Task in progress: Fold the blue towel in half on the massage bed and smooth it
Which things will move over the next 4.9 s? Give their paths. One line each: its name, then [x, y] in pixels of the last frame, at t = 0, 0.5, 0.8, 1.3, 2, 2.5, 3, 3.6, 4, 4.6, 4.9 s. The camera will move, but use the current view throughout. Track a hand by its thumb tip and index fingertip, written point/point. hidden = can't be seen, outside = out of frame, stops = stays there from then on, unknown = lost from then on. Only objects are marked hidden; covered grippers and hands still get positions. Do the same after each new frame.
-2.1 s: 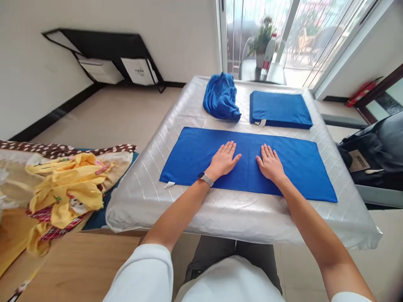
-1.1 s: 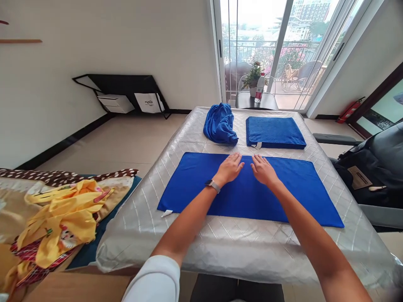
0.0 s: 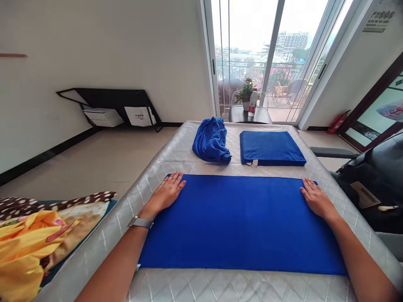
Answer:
left hand: [182, 186]/[182, 175] [176, 183]/[176, 173] [176, 183]/[177, 173] [177, 182]/[177, 172] [245, 189]/[245, 180] [228, 188]/[230, 178] [178, 184]/[179, 175] [246, 191]/[247, 179] [249, 193]/[248, 181] [183, 184]/[183, 175] [181, 184]/[181, 174]
right hand: [303, 191]/[303, 180] [302, 190]/[303, 179] [302, 190]/[304, 180] [304, 189]/[304, 179] [244, 192]/[242, 180] [258, 190]/[260, 179] [312, 192]/[311, 182] [249, 192]/[248, 179] [248, 194]/[247, 181] [307, 193]/[307, 183] [308, 193]/[309, 183]

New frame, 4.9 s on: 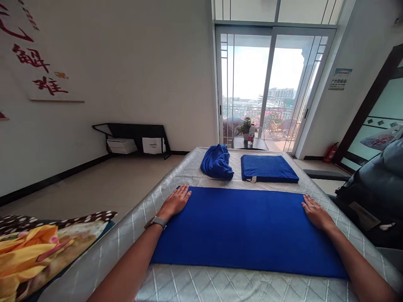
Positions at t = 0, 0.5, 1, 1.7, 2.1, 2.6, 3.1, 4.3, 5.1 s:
left hand: [188, 195]/[189, 187] [186, 194]/[186, 187] [226, 199]/[228, 189] [225, 209]/[223, 199] [172, 216]/[178, 207] [231, 226]/[233, 211] [224, 238]/[221, 219] [245, 223]/[245, 208] [160, 238]/[165, 224]
right hand: [303, 204]/[304, 197] [303, 204]/[304, 197] [259, 203]/[259, 193] [271, 214]/[273, 203] [320, 223]/[318, 213] [255, 231]/[254, 215] [263, 241]/[265, 223] [246, 221]/[248, 208] [327, 235]/[323, 222]

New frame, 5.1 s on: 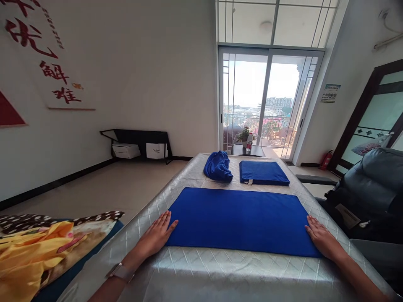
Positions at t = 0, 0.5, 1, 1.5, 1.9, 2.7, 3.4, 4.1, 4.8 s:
left hand: [171, 228]/[174, 218] [241, 198]/[242, 192] [233, 198]/[234, 191] [186, 195]/[189, 190] [188, 193]/[188, 187] [236, 199]/[238, 193] [187, 195]/[188, 189] [231, 202]/[232, 194] [173, 220]/[181, 212]
right hand: [309, 227]/[308, 218] [243, 197]/[243, 190] [246, 198]/[247, 192] [292, 203]/[293, 197] [292, 202]/[292, 196] [241, 199]/[243, 192] [292, 205]/[291, 199] [250, 206]/[252, 198] [307, 226]/[306, 218]

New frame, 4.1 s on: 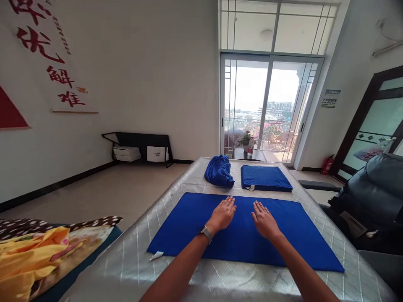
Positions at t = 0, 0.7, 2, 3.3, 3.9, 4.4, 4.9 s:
left hand: [233, 209]/[234, 201] [172, 228]/[181, 220] [166, 238]/[172, 225] [178, 231]/[184, 222] [225, 218]/[225, 208] [187, 214]/[188, 205] [233, 206]/[234, 199]
right hand: [253, 214]/[254, 205] [313, 236]/[311, 227] [319, 247]/[316, 235] [295, 231]/[295, 221] [260, 220]/[262, 210] [290, 219]/[289, 210] [249, 206]/[249, 199]

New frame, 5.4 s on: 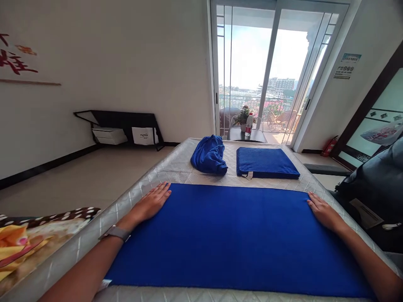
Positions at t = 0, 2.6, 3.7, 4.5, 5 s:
blue towel with white tag: [241, 233] [210, 230] [192, 226] [146, 211] hidden
left hand: [167, 194]/[169, 185] [249, 251]/[247, 252] [89, 264]/[98, 257] unknown

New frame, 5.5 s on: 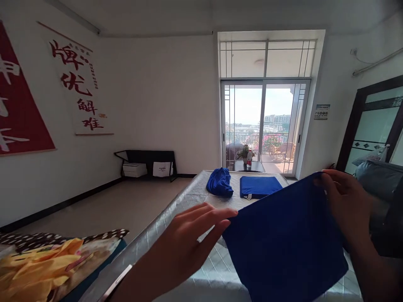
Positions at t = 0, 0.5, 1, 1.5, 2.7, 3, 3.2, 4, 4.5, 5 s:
blue towel with white tag: [286, 247] [231, 229] [230, 228] [230, 224] [239, 226] stops
left hand: [225, 224]/[233, 215] [198, 240]/[202, 244] [192, 255]/[199, 250] [193, 227]/[196, 226] [205, 245]/[208, 246] [202, 249]/[206, 253] [201, 251]/[205, 255] [265, 240]/[263, 227] [222, 239]/[213, 227] [222, 239]/[211, 227]
right hand: [321, 175]/[321, 173] [223, 205]/[219, 203] [270, 263]/[270, 268] [278, 242]/[274, 238] [278, 251]/[277, 254] [281, 259]/[278, 260] [283, 261]/[276, 262] [264, 241]/[264, 229] [263, 241]/[264, 229] [262, 226]/[265, 218]

